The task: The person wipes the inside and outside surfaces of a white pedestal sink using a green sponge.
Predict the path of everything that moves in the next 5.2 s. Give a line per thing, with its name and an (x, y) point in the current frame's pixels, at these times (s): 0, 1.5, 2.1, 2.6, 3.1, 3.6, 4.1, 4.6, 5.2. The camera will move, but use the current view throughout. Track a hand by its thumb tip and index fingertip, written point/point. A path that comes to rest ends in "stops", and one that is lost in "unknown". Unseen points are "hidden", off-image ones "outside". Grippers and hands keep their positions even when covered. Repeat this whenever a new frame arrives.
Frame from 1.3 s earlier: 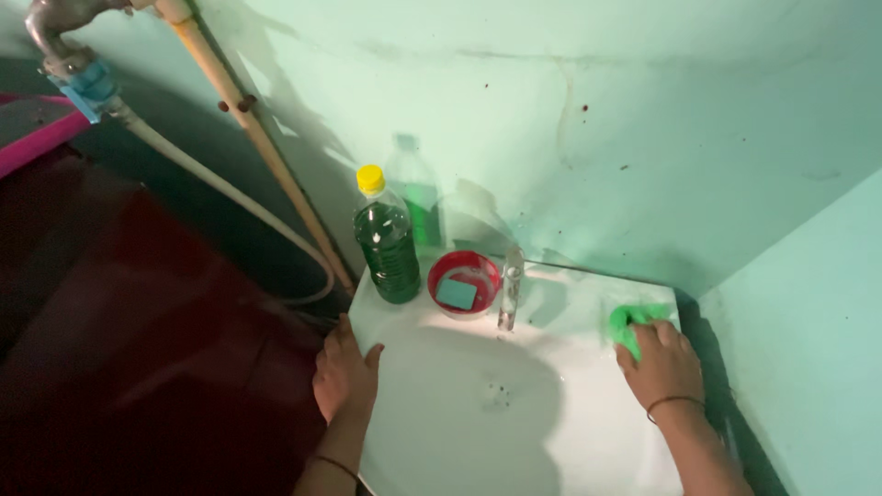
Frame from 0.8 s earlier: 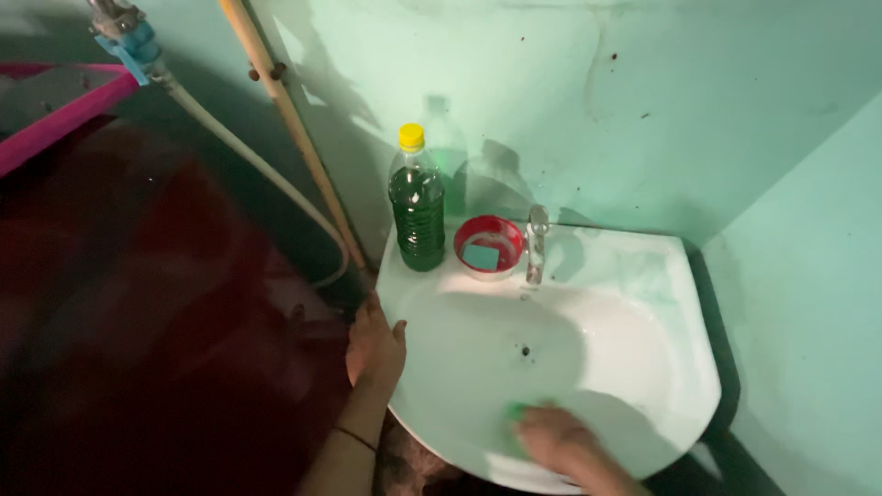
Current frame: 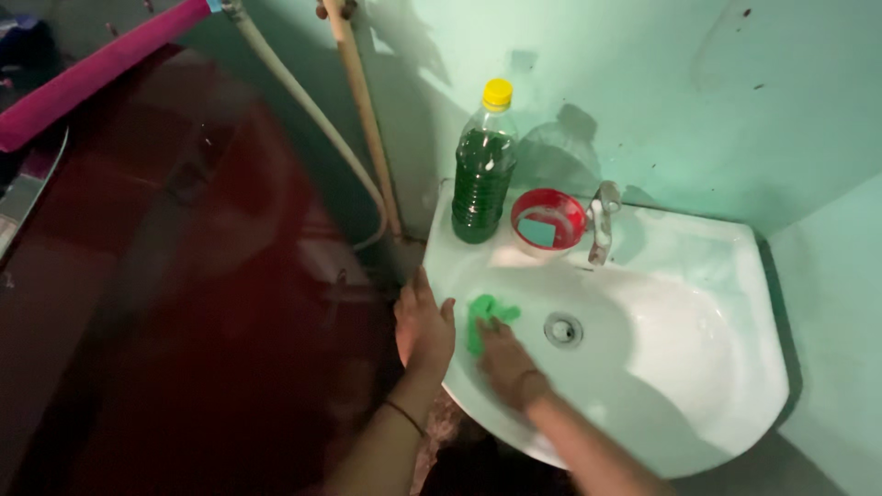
green sponge: (487, 318) (629, 315) (604, 326) (658, 325) (526, 278) (544, 391) (707, 349) (497, 393) (688, 341)
right hand: (497, 364)/(487, 328) (592, 332)/(599, 331) (582, 330)/(584, 325) (641, 351)/(660, 327) (540, 312)/(530, 288) (512, 373)/(533, 342) (693, 370)/(696, 349) (492, 407)/(513, 391) (661, 372)/(662, 350)

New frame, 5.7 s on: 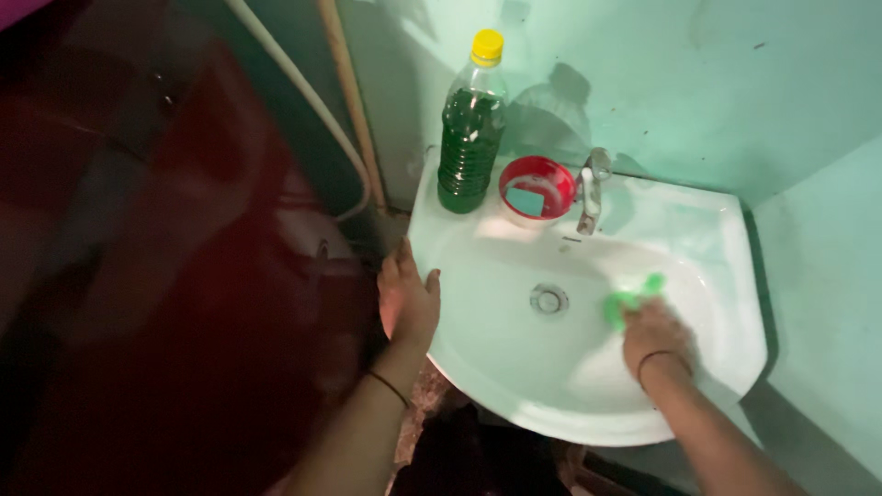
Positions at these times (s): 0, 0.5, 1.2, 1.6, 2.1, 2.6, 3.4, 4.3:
green sponge: (630, 302) (532, 316) (628, 293) (510, 288) (503, 271) (452, 321) (671, 223) (620, 236)
left hand: (436, 274)/(403, 238) (436, 268)/(402, 233) (435, 266)/(402, 232) (434, 262)/(404, 231) (422, 264)/(404, 235) (421, 260)/(406, 233) (443, 273)/(408, 229) (442, 256)/(405, 214)
right hand: (619, 326)/(612, 302) (535, 337)/(527, 308) (588, 315)/(610, 304) (518, 315)/(514, 289) (502, 296)/(504, 270) (450, 343)/(452, 321) (642, 235)/(676, 210) (613, 254)/(630, 221)

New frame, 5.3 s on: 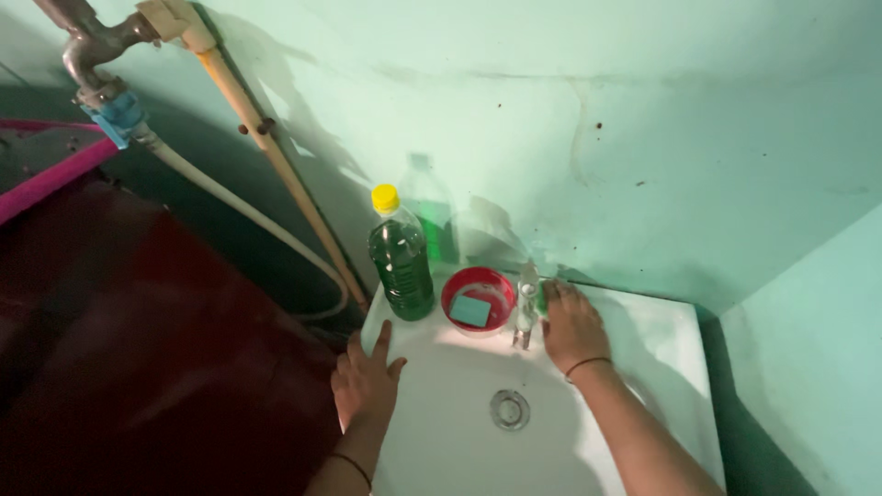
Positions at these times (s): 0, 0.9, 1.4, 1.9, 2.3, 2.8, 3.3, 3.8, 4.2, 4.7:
green sponge: (544, 296) (622, 474) (610, 405) (463, 423) (463, 399) (586, 417) (536, 424) (431, 426) (419, 411) (474, 460)
left hand: (402, 361)/(384, 322) (402, 371)/(385, 329) (389, 390)/(373, 342) (387, 388)/(373, 344) (390, 387)/(376, 345) (388, 383)/(372, 343) (383, 377)/(371, 343) (373, 372)/(371, 348) stops
right hand: (546, 322)/(549, 287) (607, 494)/(617, 469) (624, 425)/(629, 415) (462, 441)/(460, 426) (458, 431)/(457, 397) (556, 438)/(577, 417) (514, 426)/(521, 418) (434, 433)/(445, 416) (418, 411)/(434, 393) (462, 476)/(480, 452)

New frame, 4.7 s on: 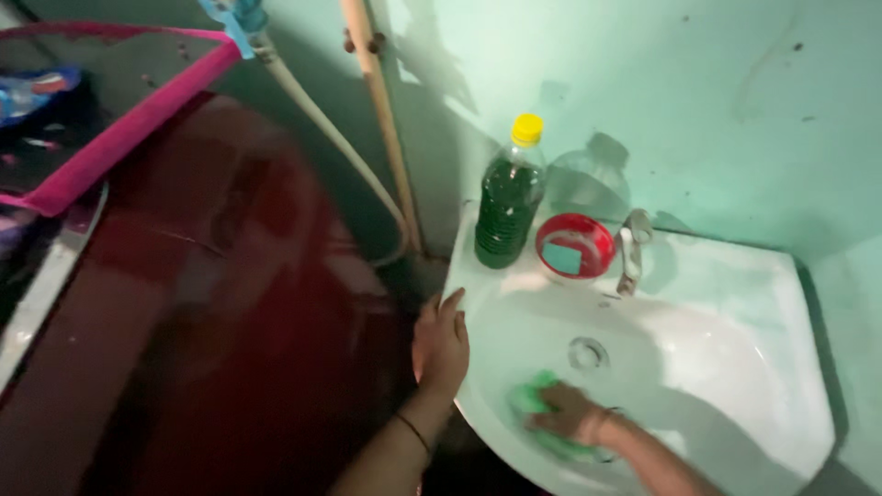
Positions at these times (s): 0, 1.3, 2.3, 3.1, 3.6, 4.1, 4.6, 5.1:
green sponge: (540, 408) (663, 418) (770, 358) (673, 285) (692, 264) (677, 264) (698, 264) (673, 280)
left hand: (458, 320)/(463, 295) (508, 346)/(507, 322) (534, 363)/(527, 341) (523, 363)/(515, 329) (528, 363)/(528, 342) (530, 360)/(527, 343) (532, 363)/(529, 350) (529, 361)/(525, 352)
right hand: (532, 422)/(543, 401) (654, 448)/(653, 429) (749, 387)/(764, 358) (673, 318)/(677, 289) (678, 288)/(696, 273) (655, 291)/(656, 271) (665, 290)/(685, 275) (648, 303)/(669, 278)

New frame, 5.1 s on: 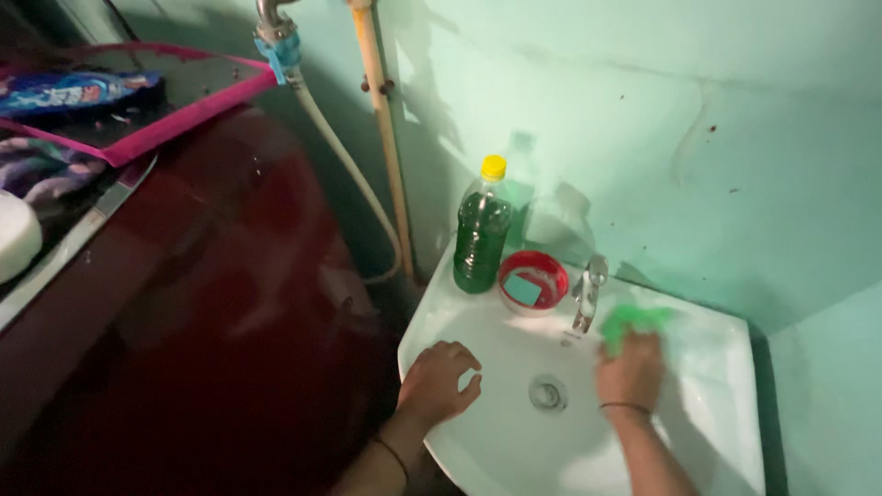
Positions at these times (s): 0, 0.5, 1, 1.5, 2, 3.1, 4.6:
green sponge: (628, 324) (575, 337) (538, 391) (515, 414) (492, 405) (493, 412) (562, 393)
right hand: (604, 344)/(626, 322) (589, 365)/(594, 337) (533, 412)/(527, 394) (513, 430)/(510, 413) (519, 419)/(518, 408) (517, 436)/(508, 406) (561, 420)/(557, 395)

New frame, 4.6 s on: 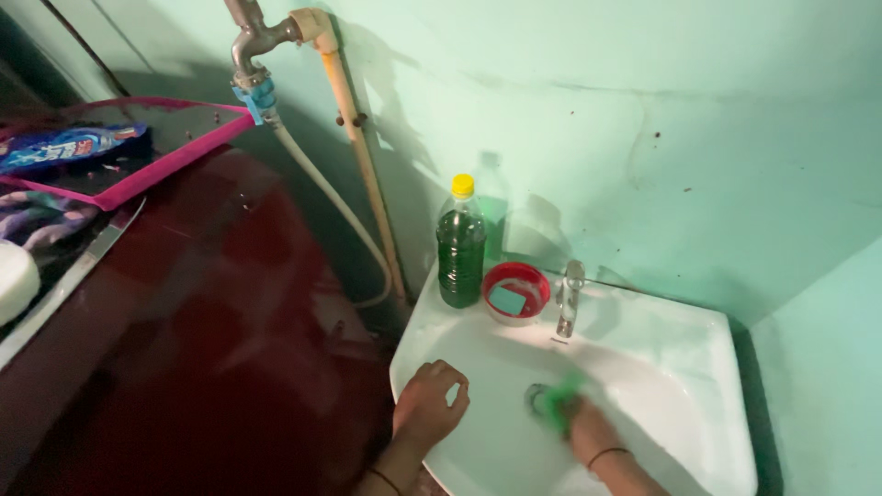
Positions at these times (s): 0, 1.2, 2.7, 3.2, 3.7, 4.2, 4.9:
green sponge: (558, 402) (560, 394) (545, 400) (630, 412) (548, 371) (553, 409) (469, 357)
left hand: (463, 389)/(463, 386) (432, 369)/(435, 352) (430, 350)/(426, 318) (431, 351)/(430, 327) (437, 341)/(429, 325) (433, 342)/(427, 319) (437, 344)/(433, 324)
right hand: (560, 429)/(554, 404) (548, 425)/(547, 397) (524, 424)/(541, 399) (612, 424)/(619, 418) (535, 395)/(548, 372) (542, 381)/(549, 360) (460, 402)/(459, 368)

